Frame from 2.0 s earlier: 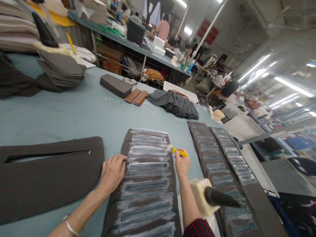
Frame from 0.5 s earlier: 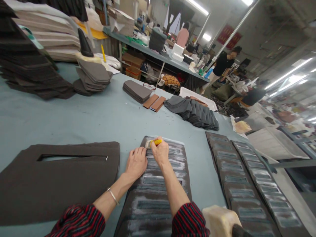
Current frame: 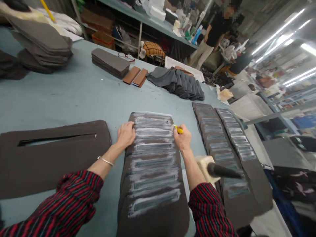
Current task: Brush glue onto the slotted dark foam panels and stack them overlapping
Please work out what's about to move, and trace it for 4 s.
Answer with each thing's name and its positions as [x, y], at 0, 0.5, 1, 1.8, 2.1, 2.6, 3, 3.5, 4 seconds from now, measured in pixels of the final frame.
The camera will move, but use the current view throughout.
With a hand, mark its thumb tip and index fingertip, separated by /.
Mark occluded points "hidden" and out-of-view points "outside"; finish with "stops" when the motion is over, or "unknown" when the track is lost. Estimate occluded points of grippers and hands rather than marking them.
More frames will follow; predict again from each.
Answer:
yellow-handled glue brush: [178, 130] [192, 181] [156, 206] [152, 223] [185, 220] [195, 217] [152, 194] [183, 167] [188, 157]
long overlapping stack of glued foam panels: [153, 183] [153, 183] [153, 183] [153, 183] [153, 183] [153, 183] [153, 183] [145, 170] [152, 178]
left hand: [134, 128]/[134, 123] [128, 178]/[122, 165] [129, 223]/[133, 213] [126, 235]/[132, 219] [127, 235]/[132, 219] [126, 232]/[131, 219] [129, 209]/[132, 195] unknown
right hand: [177, 128]/[176, 128] [190, 184]/[189, 174] [158, 206]/[154, 203] [159, 225]/[155, 221] [186, 222]/[182, 218] [194, 216]/[191, 214] [154, 196]/[151, 192] [178, 172]/[177, 167] [180, 164]/[181, 159]

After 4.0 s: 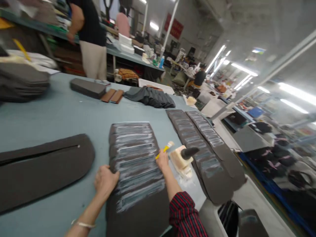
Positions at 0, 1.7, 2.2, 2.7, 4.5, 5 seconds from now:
yellow-handled glue brush: [164, 150] [168, 165] [196, 194] [269, 211] [241, 151] [230, 150]
long overlapping stack of glued foam panels: [139, 184] [145, 162] [160, 180] [227, 208] [231, 158] [214, 141]
right hand: [158, 157]/[159, 153] [162, 182]/[162, 171] [193, 213]/[194, 194] [261, 225]/[257, 209] [237, 156]/[235, 153] unknown

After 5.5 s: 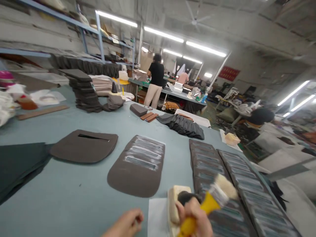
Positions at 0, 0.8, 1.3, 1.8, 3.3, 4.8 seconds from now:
yellow-handled glue brush: [208, 205] [170, 155] [167, 154] [175, 132] [226, 162] [222, 156]
short overlapping stack of glued foam panels: [139, 165] [136, 160] [136, 157] [153, 142] [207, 157] [203, 157]
left hand: [133, 217]/[137, 215] [131, 147]/[126, 147] [129, 152]/[130, 142] [143, 144]/[144, 138] [197, 155]/[199, 150] [193, 156]/[192, 151]
right hand: [166, 199]/[167, 200] [162, 158]/[164, 155] [162, 158]/[162, 156] [171, 136]/[170, 135] [218, 165]/[220, 164] [216, 157]/[217, 157]

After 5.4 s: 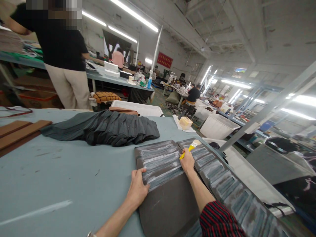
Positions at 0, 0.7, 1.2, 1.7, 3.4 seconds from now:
yellow-handled glue brush: [189, 149] [185, 150] [191, 153] [194, 165] hidden
left hand: [147, 183]/[145, 170] [151, 179]/[147, 167] [149, 183]/[142, 169] [148, 189]/[140, 179] unknown
right hand: [182, 155]/[183, 153] [183, 156]/[181, 154] [186, 159]/[184, 157] [190, 172]/[187, 169] unknown

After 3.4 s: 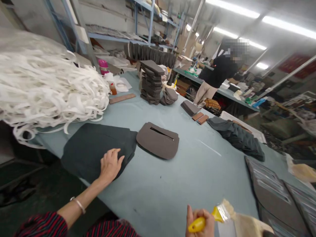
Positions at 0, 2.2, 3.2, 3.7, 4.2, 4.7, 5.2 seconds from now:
yellow-handled glue brush: [211, 218] outside hidden hidden hidden hidden hidden
dark green fabric piece: [99, 150] [180, 206] hidden hidden hidden hidden hidden
right hand: [184, 209]/[189, 208] outside unknown

